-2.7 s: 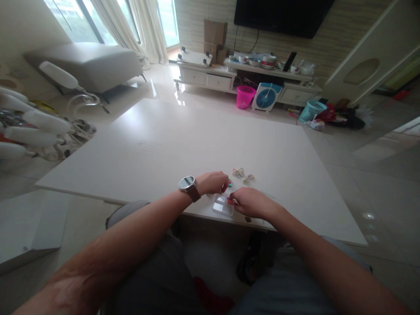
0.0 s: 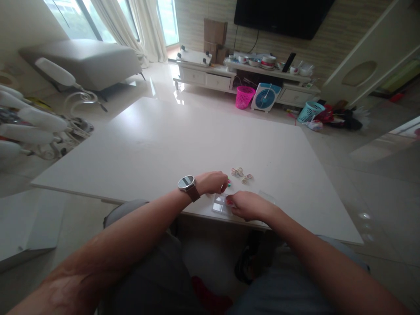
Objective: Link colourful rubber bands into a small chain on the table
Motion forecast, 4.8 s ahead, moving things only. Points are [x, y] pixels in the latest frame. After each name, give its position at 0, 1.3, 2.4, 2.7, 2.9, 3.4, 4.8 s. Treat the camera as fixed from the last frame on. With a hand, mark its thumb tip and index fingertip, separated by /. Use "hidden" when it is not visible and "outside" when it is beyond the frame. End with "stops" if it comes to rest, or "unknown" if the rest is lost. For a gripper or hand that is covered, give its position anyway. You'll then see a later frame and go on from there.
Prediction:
left hand: [218, 191]/[222, 194] [218, 190]/[221, 194] [218, 191]/[221, 194] [217, 188]/[220, 190] [210, 183]/[214, 183] [206, 190]/[210, 191] [213, 188]/[219, 186]

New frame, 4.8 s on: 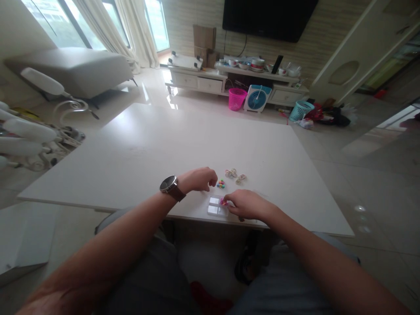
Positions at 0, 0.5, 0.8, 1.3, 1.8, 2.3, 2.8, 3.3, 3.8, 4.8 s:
clear plastic compartment box: [218, 207] [218, 207] [219, 206] [218, 208] [218, 205] [214, 203] [209, 197] [217, 195] stops
left hand: [207, 190]/[213, 188] [203, 190]/[207, 192] [219, 195]/[225, 194] [218, 187]/[220, 189] [216, 197]/[215, 195] [207, 194]/[209, 193] [203, 188]/[204, 188] [211, 186]/[212, 187] stops
right hand: [227, 206]/[226, 205] [226, 204]/[228, 204] [234, 199]/[232, 195] [237, 198]/[235, 195] [228, 192]/[225, 191] [223, 189]/[220, 189] [229, 187]/[229, 190] [228, 190]/[226, 190] [231, 188]/[230, 189] [216, 204]/[216, 204]

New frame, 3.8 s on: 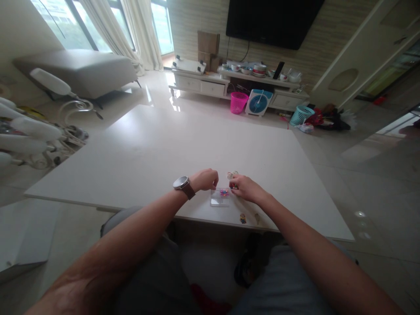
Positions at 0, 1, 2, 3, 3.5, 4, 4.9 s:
left hand: [213, 188]/[215, 189] [215, 190]/[215, 190] [215, 190]/[216, 190] [211, 194]/[216, 193] [219, 211]/[225, 206] unknown
right hand: [232, 189]/[231, 190] [218, 205]/[217, 205] [219, 208]/[218, 207] [270, 193]/[267, 191] [242, 196]/[237, 190] [234, 191]/[234, 193] [222, 198]/[221, 201]

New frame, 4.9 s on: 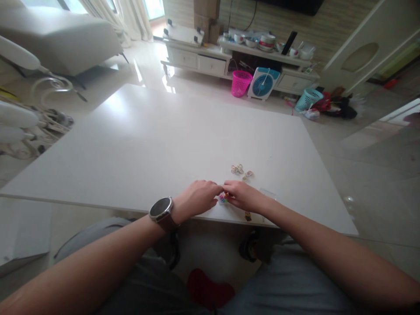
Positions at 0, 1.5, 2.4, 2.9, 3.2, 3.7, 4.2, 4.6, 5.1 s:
small rubber band: hidden [249, 174] [249, 173] [248, 174] [251, 174] [232, 191] [227, 198] [229, 199] [230, 200]
left hand: [215, 198]/[219, 196] [222, 205]/[227, 190] [221, 200]/[228, 192] [219, 200]/[228, 190] [219, 201]/[227, 190] [220, 201]/[217, 191] stops
right hand: [225, 196]/[224, 198] [251, 171]/[249, 171] [250, 172]/[252, 173] [251, 174]/[253, 177] [256, 171]/[255, 172] [237, 190]/[236, 193] [233, 199]/[234, 204] [234, 199]/[231, 203] [251, 171]/[251, 172]

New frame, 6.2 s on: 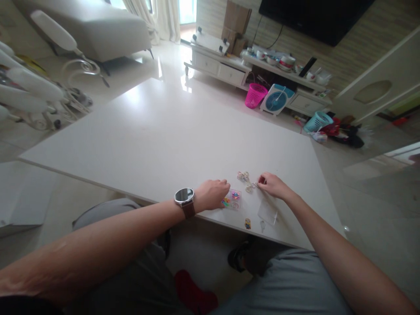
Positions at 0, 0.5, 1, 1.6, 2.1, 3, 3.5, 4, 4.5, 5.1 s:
small rubber band: [255, 185] [255, 187] [252, 186] [235, 200] [234, 202] [235, 205] [235, 205] [235, 205] [235, 205] hidden
small rubber band: [249, 189] [249, 189] [249, 189] [249, 189] [249, 189] [249, 189] [250, 188] [249, 188] [246, 194] [236, 201]
right hand: [259, 184]/[260, 184] [258, 185]/[258, 186] [256, 186]/[256, 187] [238, 203]/[238, 203] [239, 204]/[236, 205] [253, 187]/[251, 187] [250, 189]/[250, 188] [251, 189]/[251, 190] [250, 192]/[249, 194] [239, 203]/[238, 205]

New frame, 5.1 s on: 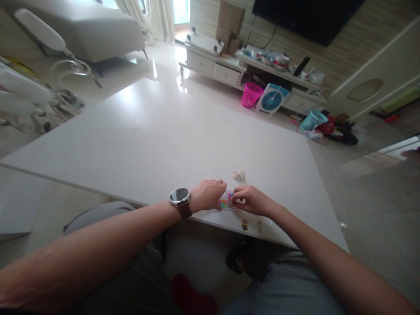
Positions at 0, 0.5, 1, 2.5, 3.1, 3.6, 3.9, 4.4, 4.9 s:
small rubber band: hidden hidden [246, 185] [243, 206] [241, 208] [231, 205] stops
right hand: [235, 204]/[234, 207] [236, 206]/[235, 208] [249, 183]/[249, 184] [251, 209]/[249, 210] [248, 212]/[248, 214] [234, 202]/[234, 203] [237, 197]/[237, 197] [247, 180]/[245, 178] [244, 178]/[241, 177]

